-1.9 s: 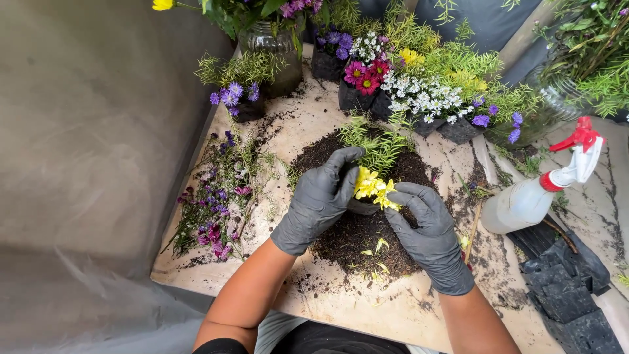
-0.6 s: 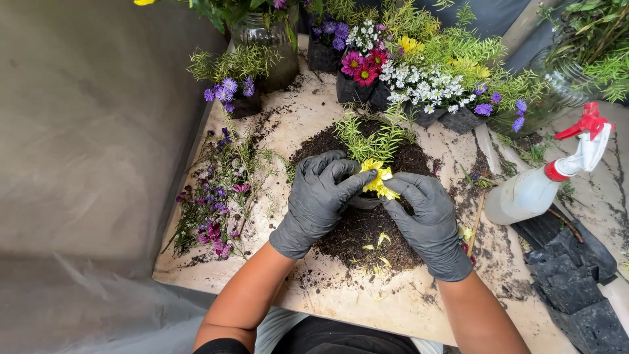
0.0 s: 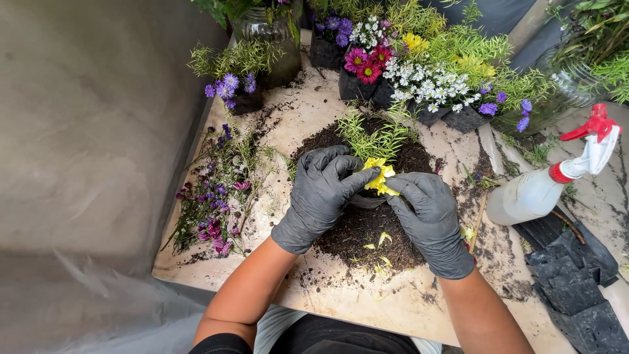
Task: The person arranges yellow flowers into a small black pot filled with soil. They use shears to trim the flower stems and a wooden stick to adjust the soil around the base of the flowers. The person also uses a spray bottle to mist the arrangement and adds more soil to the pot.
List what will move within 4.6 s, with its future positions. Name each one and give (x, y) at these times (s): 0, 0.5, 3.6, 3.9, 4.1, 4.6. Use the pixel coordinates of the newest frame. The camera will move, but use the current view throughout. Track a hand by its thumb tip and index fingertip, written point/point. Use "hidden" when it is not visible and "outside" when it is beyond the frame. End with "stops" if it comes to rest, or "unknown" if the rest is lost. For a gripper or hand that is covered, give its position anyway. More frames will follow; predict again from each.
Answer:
wooden stick: (479, 222) (479, 222) (405, 246) (392, 232) (393, 228) (401, 227)
left hand: (379, 185)/(372, 166) (377, 184)/(374, 166) (298, 229)/(294, 246) (301, 237)/(298, 254) (305, 239)/(304, 253) (307, 239)/(302, 249)
right hand: (390, 193)/(389, 180) (392, 190)/(390, 178) (462, 307)/(450, 290) (439, 301)/(421, 284) (437, 290)/(411, 282) (444, 285)/(422, 271)

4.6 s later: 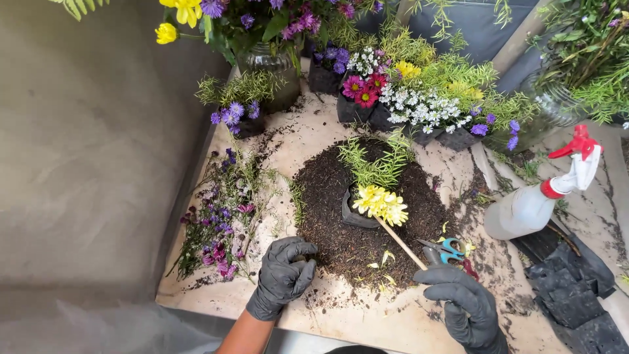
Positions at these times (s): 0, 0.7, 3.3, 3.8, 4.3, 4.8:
wooden stick: (403, 246) (417, 249) (504, 264) (504, 264) hidden hidden
blue-handled scissors: (445, 250) (445, 250) (445, 250) (445, 250) (444, 252) (468, 247)
right hand: (449, 302)/(426, 289) (489, 306)/(458, 296) unknown

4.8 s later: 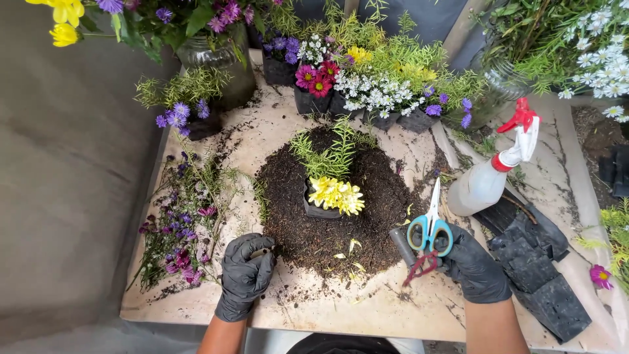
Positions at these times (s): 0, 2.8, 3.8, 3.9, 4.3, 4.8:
blue-handled scissors: (431, 224) (433, 228) (249, 53) (225, 43) (205, 49) (170, 44)
left hand: (267, 254)/(269, 262) (108, 18)/outside (194, 77)/(142, 18) (183, 80)/(127, 25) (131, 64)/(61, 6) (129, 71)/(72, 31)
right hand: (432, 242)/(421, 227) (472, 200)/(461, 208) (266, 84)/(297, 41) (242, 78)/(273, 28) (221, 79)/(258, 38) (181, 73)/(214, 35)

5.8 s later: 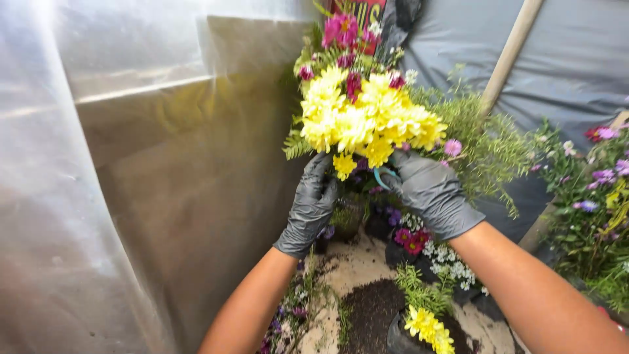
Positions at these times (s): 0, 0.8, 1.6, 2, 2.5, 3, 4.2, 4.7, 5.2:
blue-handled scissors: (383, 174) (373, 189) (369, 182) (371, 176) (366, 180) (374, 174) (369, 184) (430, 250) hidden
small yellow flower with stem: (344, 165) (344, 165) (355, 157) (341, 150) (346, 154) (358, 156) hidden (326, 208) (384, 303)
left hand: (336, 179)/(333, 152) (335, 168)/(334, 165) (345, 165)/(343, 156) (335, 157)/(333, 150) (337, 161)/(334, 156) (345, 159)/(345, 151) (317, 181)/(319, 171) (332, 217)/(333, 206) (383, 307)/(382, 298)
right hand: (381, 175)/(397, 155) (368, 202)/(388, 183) (367, 194)/(392, 183) (371, 192)/(400, 178) (364, 193)/(391, 182) (363, 200)/(393, 195) (347, 237)/(369, 236) (442, 261)/(464, 264) unknown

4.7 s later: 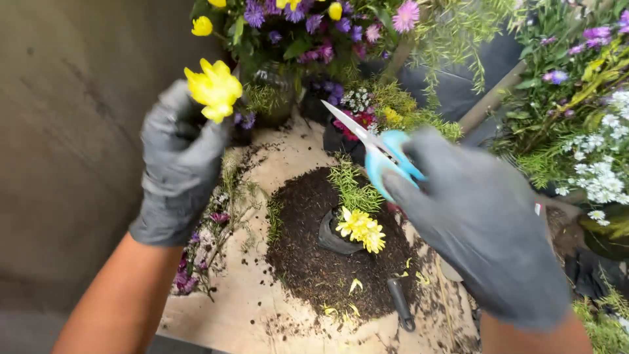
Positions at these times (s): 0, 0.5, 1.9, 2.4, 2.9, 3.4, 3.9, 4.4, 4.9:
small yellow flower with stem: (213, 89) (317, 212) (328, 234) (349, 218) (358, 221) (361, 226) (357, 225) (356, 228) (357, 243)
cluster of yellow flowers: (361, 229) (361, 229) (363, 225) (365, 215) (368, 216) (368, 217) (366, 216) (365, 218) (364, 222)
left hand: (227, 106)/(227, 85) (312, 217)/(313, 206) (325, 240)/(309, 203) (333, 220)/(324, 186) (338, 222)/(338, 188) (341, 224)/(344, 205) (338, 223)/(338, 221) (337, 230)/(332, 228) (341, 238)/(341, 214)

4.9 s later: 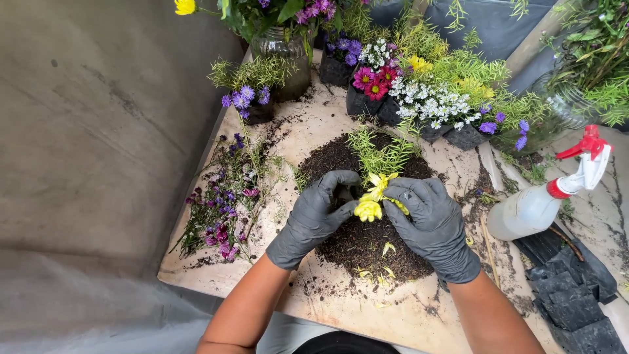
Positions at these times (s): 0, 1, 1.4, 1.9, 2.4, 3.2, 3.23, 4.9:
small yellow flower with stem: (369, 208) (346, 283) (346, 283) (376, 240) (380, 230) (380, 227) (391, 232) (356, 246)
left hand: (358, 205)/(357, 180) (340, 248)/(344, 237) (331, 244)/(338, 235) (372, 269)/(377, 255) (380, 286)/(383, 242) (386, 293)/(381, 241) (386, 292)/(378, 238) (350, 252)/(332, 212)
right hand: (388, 203)/(385, 191) (357, 278)/(359, 267) (371, 277)/(368, 271) (390, 255)/(386, 242) (393, 254)/(390, 241) (408, 254)/(409, 247) (415, 252)/(421, 249) (539, 209)/(597, 218)

